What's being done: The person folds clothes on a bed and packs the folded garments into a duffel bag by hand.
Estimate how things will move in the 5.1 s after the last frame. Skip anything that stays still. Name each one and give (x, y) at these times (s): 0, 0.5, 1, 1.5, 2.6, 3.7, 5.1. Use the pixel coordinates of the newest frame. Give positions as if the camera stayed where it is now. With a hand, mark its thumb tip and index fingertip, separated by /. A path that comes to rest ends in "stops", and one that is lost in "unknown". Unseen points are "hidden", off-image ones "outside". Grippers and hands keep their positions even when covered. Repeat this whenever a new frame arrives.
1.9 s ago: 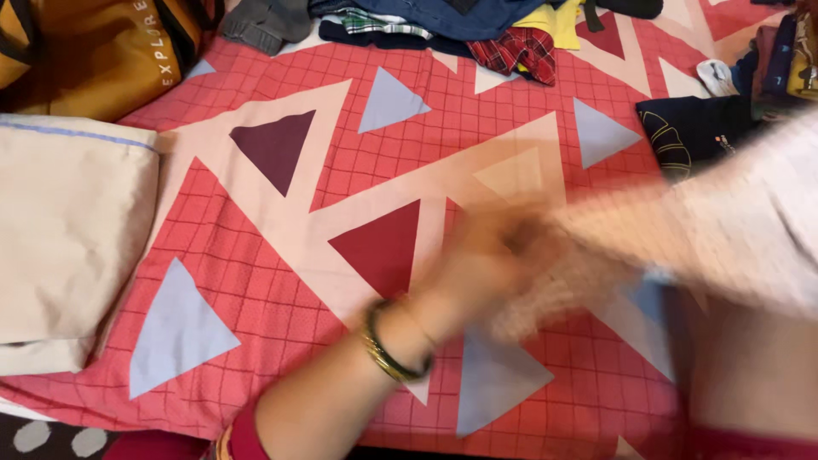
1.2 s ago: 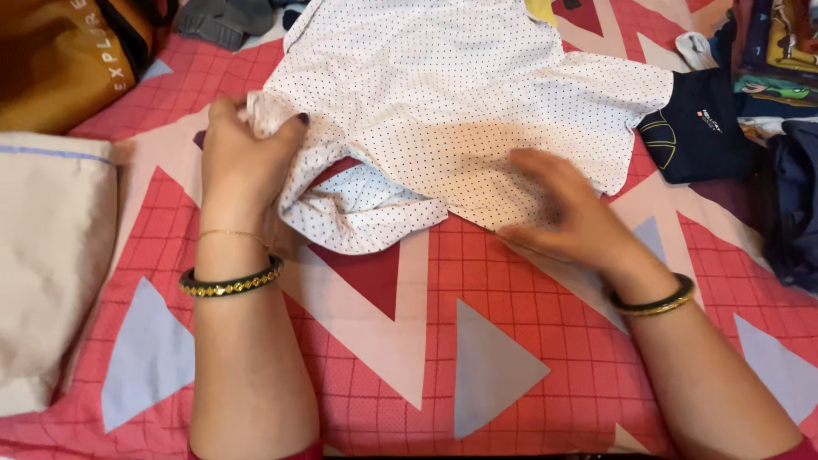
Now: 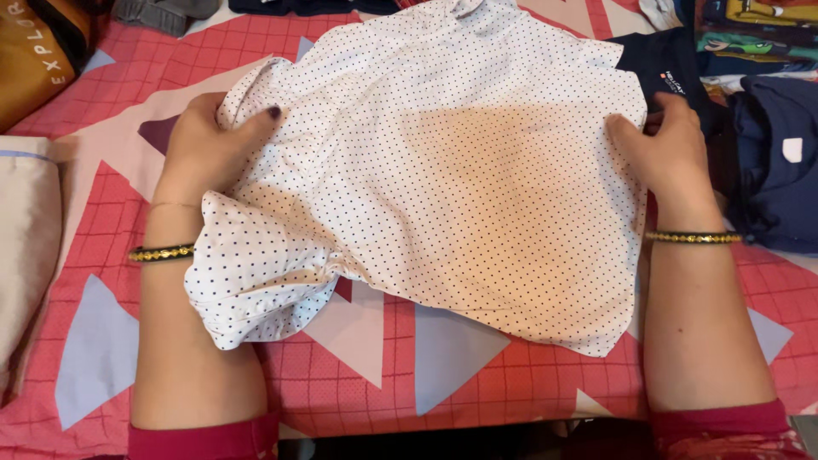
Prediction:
white polka-dot shirt: (435, 185) (431, 179) (417, 197) (416, 220) (439, 238) (450, 307) (457, 232)
left hand: (269, 113)/(243, 101) (221, 112)/(213, 122) (304, 102)/(274, 64) (383, 133)/(378, 99) (311, 321)/(337, 262) (217, 362)/(198, 356) unknown
right hand: (614, 124)/(664, 99) (635, 109)/(637, 116) (486, 150)/(499, 102) (495, 149)/(520, 115) (558, 352)/(527, 308) (588, 390)/(587, 364) (642, 315)/(634, 310)

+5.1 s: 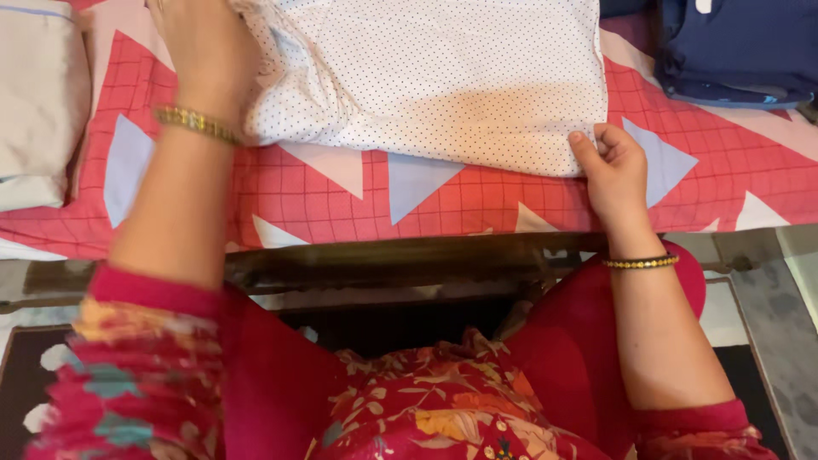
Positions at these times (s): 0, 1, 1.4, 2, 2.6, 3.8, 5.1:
white polka-dot shirt: (415, 77) (429, 79) (408, 64) (409, 50) (398, 44) (381, 60) (395, 40)
right hand: (576, 135)/(571, 135) (585, 102)/(586, 113) (569, 101)/(579, 107) (589, 88)/(595, 95) (544, 81)/(557, 60) unknown

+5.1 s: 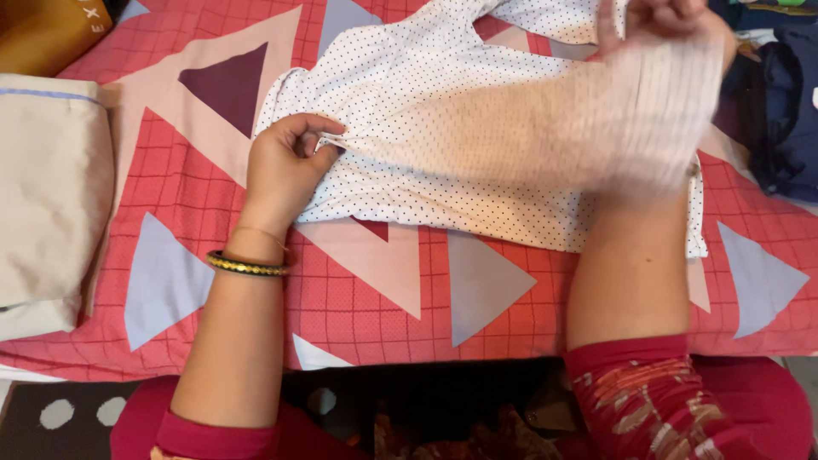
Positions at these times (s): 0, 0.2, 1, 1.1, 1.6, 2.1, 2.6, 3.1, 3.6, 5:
white polka-dot shirt: (473, 141) (466, 136) (487, 146) (488, 152) (483, 151) (485, 170) (484, 175) (488, 174) (501, 234) (500, 209)
left hand: (341, 156)/(339, 138) (338, 155)/(343, 140) (349, 160)/(328, 145) (342, 165)/(330, 150) (316, 186)/(311, 173) (332, 202)/(309, 159) (376, 218)/(398, 180) (341, 213)/(361, 178) (364, 367)/(395, 284) (380, 129)/(359, 111)
right hand: (666, 16)/(679, 5) (683, 63)/(676, 50) (623, 153)/(634, 152) (647, 149)/(651, 146) (635, 170)/(678, 147) (625, 199)/(657, 169) (536, 247)/(506, 211) (665, 258)/(628, 212) (715, 347)/(689, 262) (674, 142)/(679, 135)

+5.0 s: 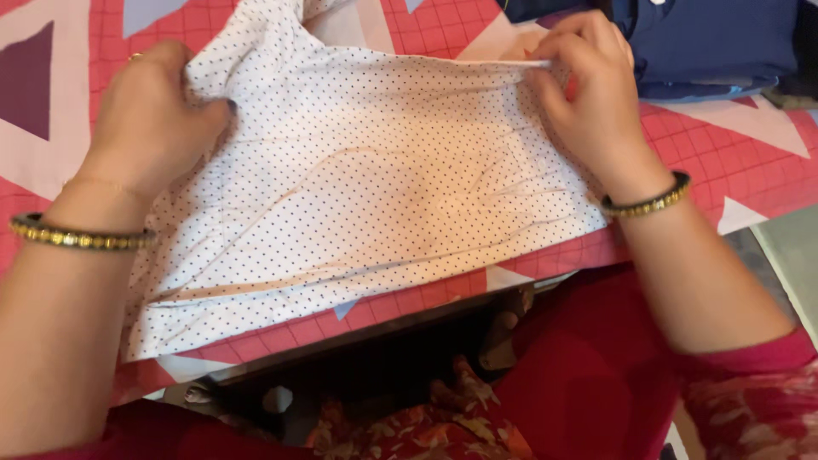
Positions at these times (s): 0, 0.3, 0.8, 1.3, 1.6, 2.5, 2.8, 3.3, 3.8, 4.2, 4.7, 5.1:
white polka-dot shirt: (371, 179) (369, 206) (350, 218) (345, 212) (347, 210) (375, 244) (384, 242) (375, 221) (366, 260) (342, 246) (348, 249) (284, 282)
left hand: (226, 111)/(196, 94) (224, 180)/(211, 151) (253, 220)/(192, 148) (188, 185)/(168, 142) (202, 192)/(186, 149) (217, 212)/(211, 207) (182, 207)/(186, 201) (208, 190)/(202, 201) (404, 193)/(370, 141) (425, 223)/(403, 167) (424, 218)/(406, 164) (432, 267)/(412, 214)
right hand: (540, 81)/(541, 72) (567, 131)/(563, 132) (524, 150)/(508, 138) (355, 65)/(285, 9) (362, 25)/(341, 11) (635, 149)/(610, 134) (637, 151)/(627, 122) (587, 137)/(589, 127) (439, 205)/(446, 158) (537, 176)/(592, 135) (571, 180)/(558, 160) (370, 193)/(365, 152)

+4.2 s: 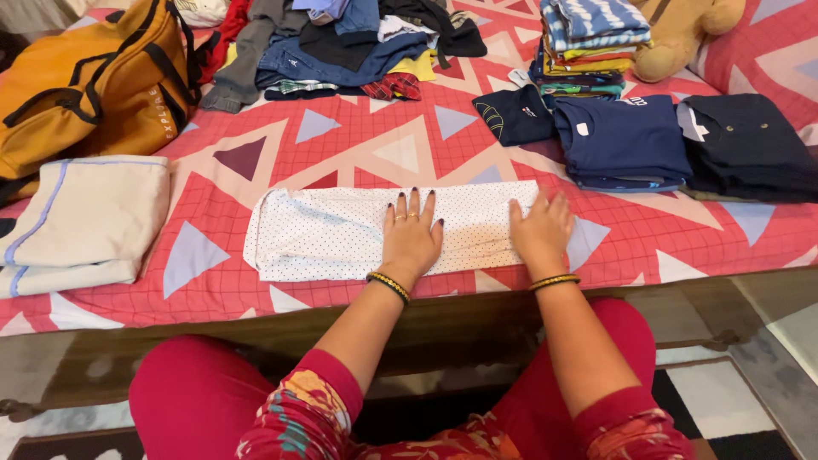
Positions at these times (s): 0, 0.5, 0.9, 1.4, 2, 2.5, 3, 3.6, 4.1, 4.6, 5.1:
white polka-dot shirt: (390, 231) (394, 230) (360, 230) (344, 226) (343, 226) (353, 233) (360, 235) (424, 211) (397, 210) (391, 211) (389, 205)
left hand: (438, 223)/(427, 194) (439, 228)/(430, 198) (441, 250)/(432, 221) (369, 273)/(366, 279) (410, 241)/(406, 222) (367, 204)/(356, 187) (374, 226)/(363, 201) (453, 212)/(448, 186) (438, 250)/(435, 225) (414, 321)/(413, 278) (372, 209)/(373, 194)
right hand: (506, 204)/(538, 185) (514, 192)/(512, 188) (409, 179)/(408, 169) (373, 200)/(381, 191) (391, 224)/(405, 185) (403, 211)/(427, 182) (423, 217)/(422, 212) (469, 172)/(472, 161) (382, 197)/(399, 172) (388, 190)/(390, 179) (382, 207)/(391, 174)

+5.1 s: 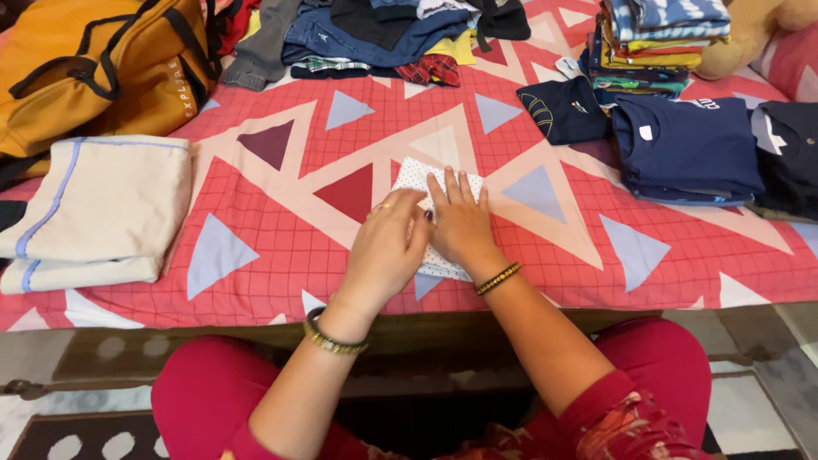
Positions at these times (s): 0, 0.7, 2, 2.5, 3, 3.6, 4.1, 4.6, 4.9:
white polka-dot shirt: (435, 215) (437, 222) (382, 150) (509, 158) (543, 157) (638, 192) (724, 183) outside (462, 54)
left hand: (423, 224)/(424, 205) (413, 205)/(402, 182) outside outside outside (365, 107)/(356, 62) (386, 25)/(388, 24) outside outside
right hand: (423, 213)/(434, 177) (458, 204)/(446, 202) (402, 136)/(394, 135) (526, 155)/(533, 145) (571, 159)/(561, 148) (653, 192)/(664, 175) (742, 192)/(778, 165) (774, 13)/outside (494, 73)/(458, 34)

